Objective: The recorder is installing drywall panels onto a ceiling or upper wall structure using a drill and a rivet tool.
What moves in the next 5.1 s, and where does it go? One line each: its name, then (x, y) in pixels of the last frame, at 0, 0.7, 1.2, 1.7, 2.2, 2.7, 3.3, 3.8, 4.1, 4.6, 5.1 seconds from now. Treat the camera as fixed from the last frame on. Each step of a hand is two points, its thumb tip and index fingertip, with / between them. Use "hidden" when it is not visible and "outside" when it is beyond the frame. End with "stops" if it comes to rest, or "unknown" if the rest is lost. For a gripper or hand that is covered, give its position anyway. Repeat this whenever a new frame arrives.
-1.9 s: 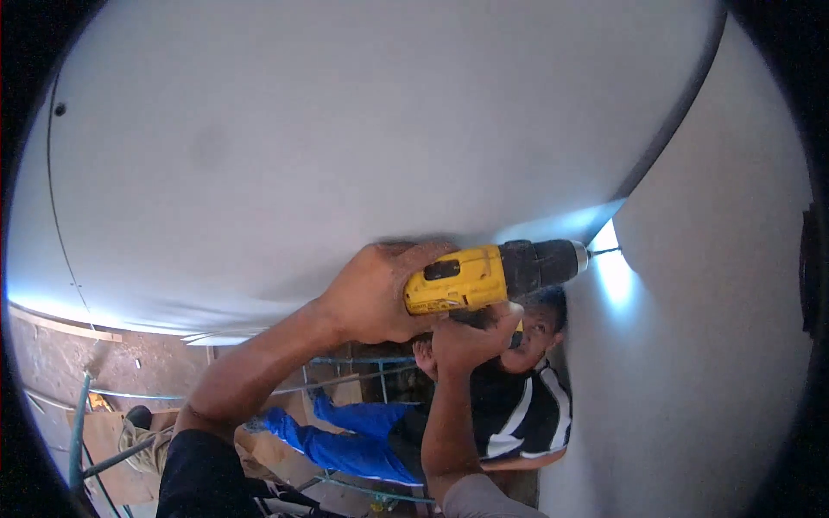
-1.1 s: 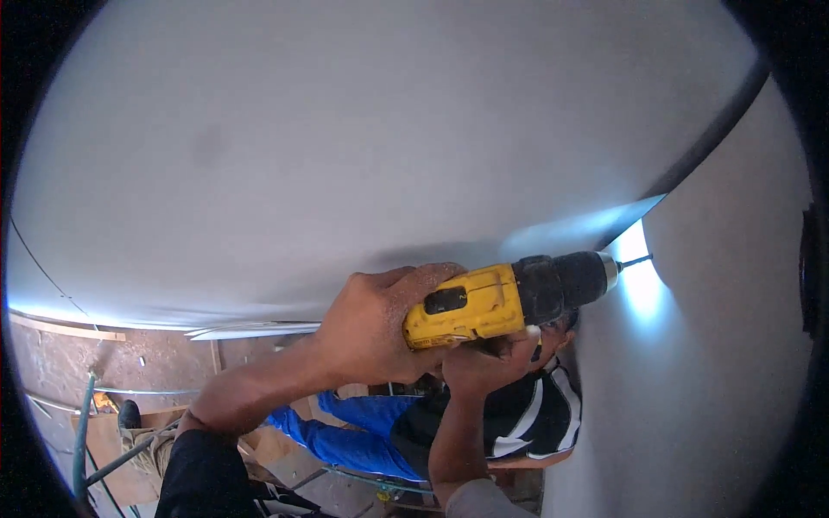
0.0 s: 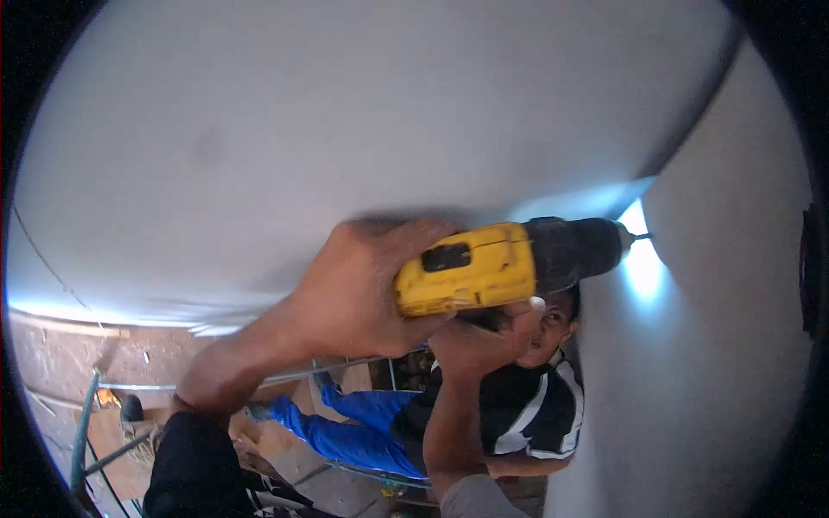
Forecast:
yellow and black cordless drill: (503, 267) (508, 281) (518, 281) (547, 289) (547, 276) (569, 269) (572, 265) (560, 261) (557, 264) (546, 270) (399, 302)
left hand: (443, 308)/(460, 233) (452, 325)/(467, 254) (467, 327)/(478, 254) (499, 333)/(510, 266) (508, 324)/(520, 252) (519, 316)/(532, 247) (541, 319)/(536, 240) (539, 311)/(521, 237) (537, 311)/(521, 239) (520, 322)/(511, 238) (376, 354)/(362, 284)
right hand: (438, 294)/(494, 284) (445, 306)/(509, 297) (462, 307)/(515, 298) (484, 314)/(536, 305) (490, 302)/(542, 297) (511, 296)/(567, 295) (569, 306)/(571, 272) (534, 311)/(539, 268) (489, 299)/(563, 284) (490, 298)/(540, 298) (361, 343)/(424, 313)

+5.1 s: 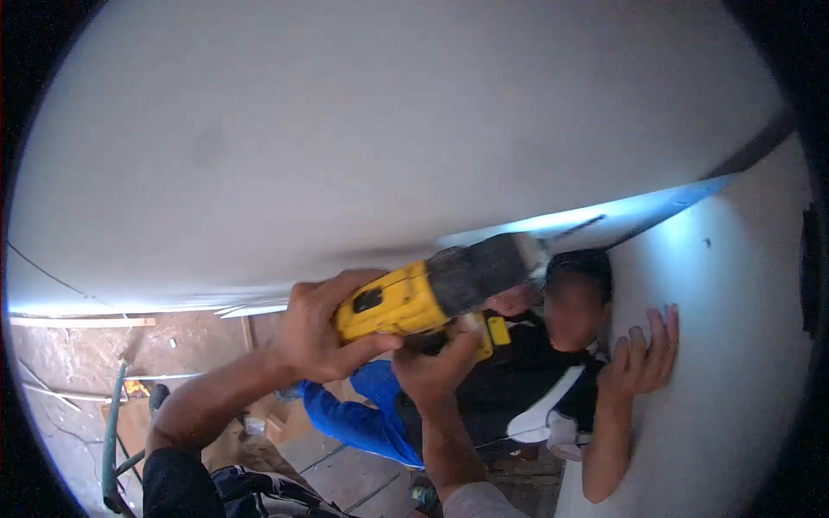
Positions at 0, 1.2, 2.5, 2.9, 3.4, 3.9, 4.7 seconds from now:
yellow and black cordless drill: (425, 298) (262, 475) (218, 413) stops
left hand: (402, 354)/(387, 283) (151, 482)/(130, 448) (119, 486)/(103, 471) (112, 486)/(96, 475) (114, 486)/(98, 475) (108, 491)/(92, 477) (121, 486)/(108, 471)
right hand: (386, 338)/(449, 307) (267, 501)/(263, 476) (252, 431)/(266, 434) (252, 434)/(258, 444) (251, 436)/(252, 443) (261, 439)/(258, 438) (220, 427)/(219, 428)

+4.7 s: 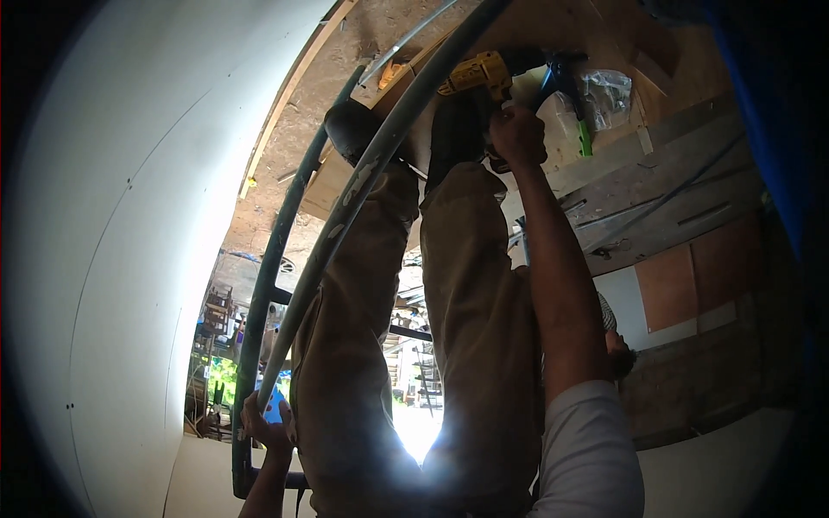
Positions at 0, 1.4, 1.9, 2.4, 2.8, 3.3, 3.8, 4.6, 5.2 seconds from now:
black rivet gun with green handles: (560, 83) (513, 258) (477, 293) (483, 298) (483, 299) (481, 310) (548, 309) hidden hidden
left hand: (281, 398)/(261, 391) (397, 508)/(346, 429) outside outside outside outside unknown
right hand: (508, 114)/(509, 113) (484, 449)/(524, 439) unknown

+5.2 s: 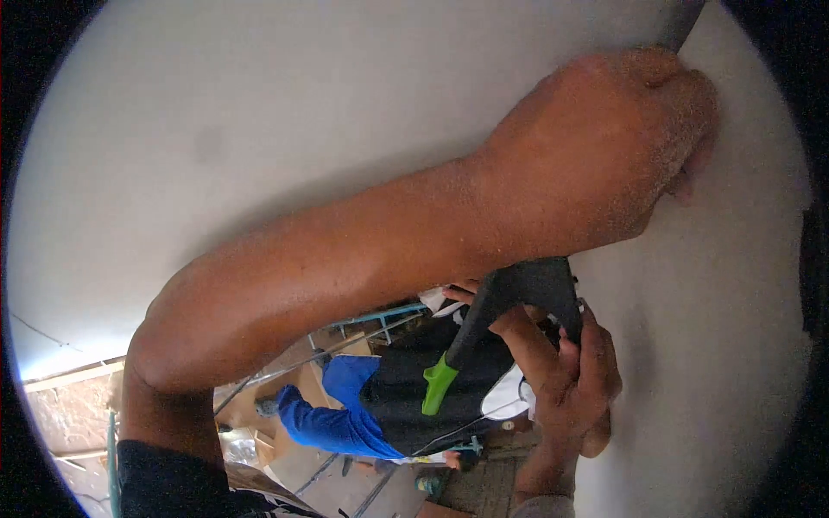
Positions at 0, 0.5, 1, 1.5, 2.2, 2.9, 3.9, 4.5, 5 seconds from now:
black rivet gun with green handles: (538, 285) (556, 266) (559, 267) (572, 256) (590, 241) (592, 243) (602, 256) (587, 240) (598, 255)
small silver rivet: (546, 241) (627, 187) (631, 201) hidden hidden hidden hidden hidden hidden
left hand: (678, 182)/(682, 152) (562, 269)/(588, 164) (549, 291)/(544, 285) (567, 272)/(555, 267) (590, 308)/(579, 316) (575, 312)/(585, 316) (641, 323)/(640, 324) (577, 281)/(579, 325) (612, 285)/(641, 310)
right hand: (569, 337)/(580, 305) (579, 336)/(587, 308) (584, 342)/(591, 314) (596, 337)/(604, 312) (603, 373)/(608, 360) (619, 374)/(630, 359) (567, 384)/(642, 359) (621, 367)/(638, 354) (617, 390)/(646, 363)

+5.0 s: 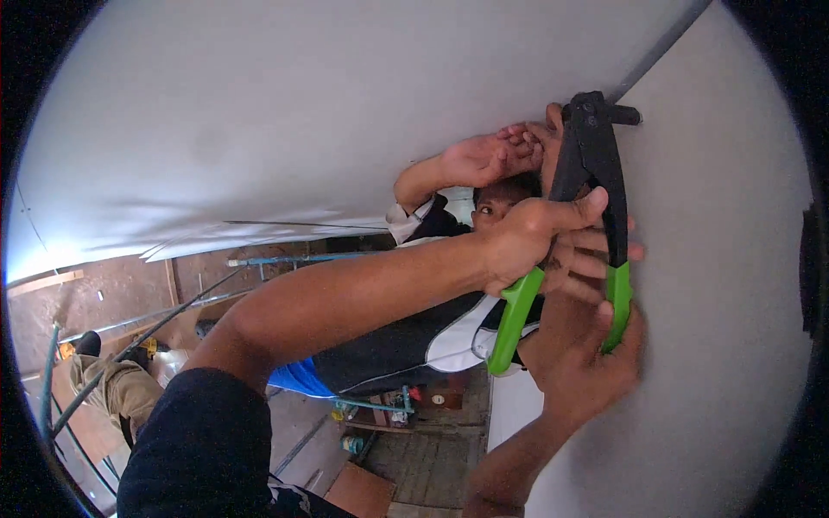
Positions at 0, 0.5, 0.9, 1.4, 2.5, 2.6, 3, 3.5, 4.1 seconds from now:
black rivet gun with green handles: (589, 168) (615, 176) (613, 175) (591, 159) (582, 163) (583, 163) (580, 172) (589, 188) (576, 169)
left hand: (604, 185)/(624, 237) (591, 117)/(608, 179) (615, 114)/(589, 166) (580, 108)/(578, 147) (604, 222)/(619, 228) (606, 220)/(616, 231) (617, 229)/(615, 245) (637, 196)/(619, 245) (605, 207)/(626, 235)
right hand: (601, 303)/(625, 294) (567, 296)/(636, 281) (613, 297)/(631, 290) (606, 276)/(622, 266) (491, 340)/(621, 292) (492, 335)/(619, 289) (514, 335)/(621, 297) (560, 317)/(615, 303) (576, 306)/(626, 296)

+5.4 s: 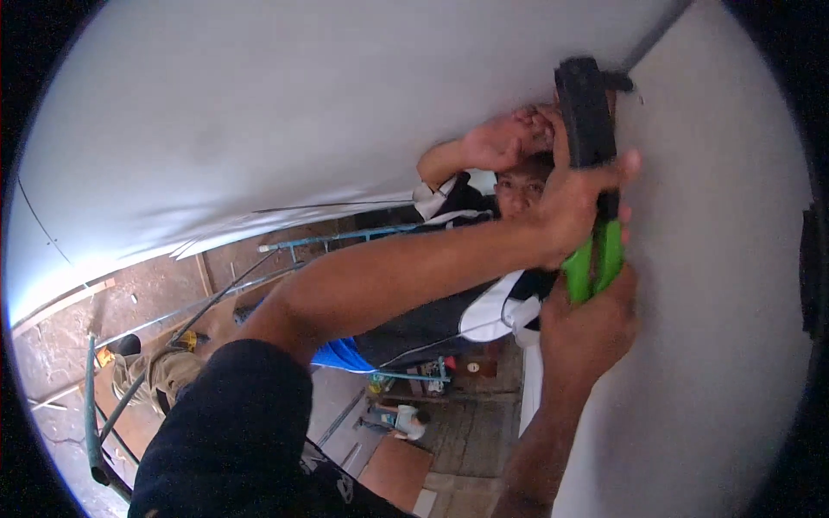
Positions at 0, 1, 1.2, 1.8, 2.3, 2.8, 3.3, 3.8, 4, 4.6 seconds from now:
black rivet gun with green handles: (589, 148) (270, 308) (229, 323) (188, 361) (158, 382) (163, 434) (154, 435) (154, 423) (144, 441) (153, 418)
small silver rivet: hidden hidden hidden hidden hidden hidden hidden hidden (220, 384) (180, 360)
left hand: (637, 168)/(625, 191) (265, 339)/(258, 337) (240, 353)/(236, 360) (126, 344)/(127, 328) (175, 409)/(168, 395) (175, 445)/(171, 449) (172, 446)/(168, 450) (171, 429)/(169, 442) (157, 449)/(159, 458) (165, 427)/(157, 428)
right hand: (575, 273)/(614, 263) (269, 382)/(276, 394) (251, 393)/(263, 404) (227, 418)/(237, 428) (204, 431)/(202, 429) (207, 389)/(209, 387) (211, 374)/(212, 380) (210, 379)/(214, 387) (216, 378)/(218, 380) (184, 359)/(183, 356)

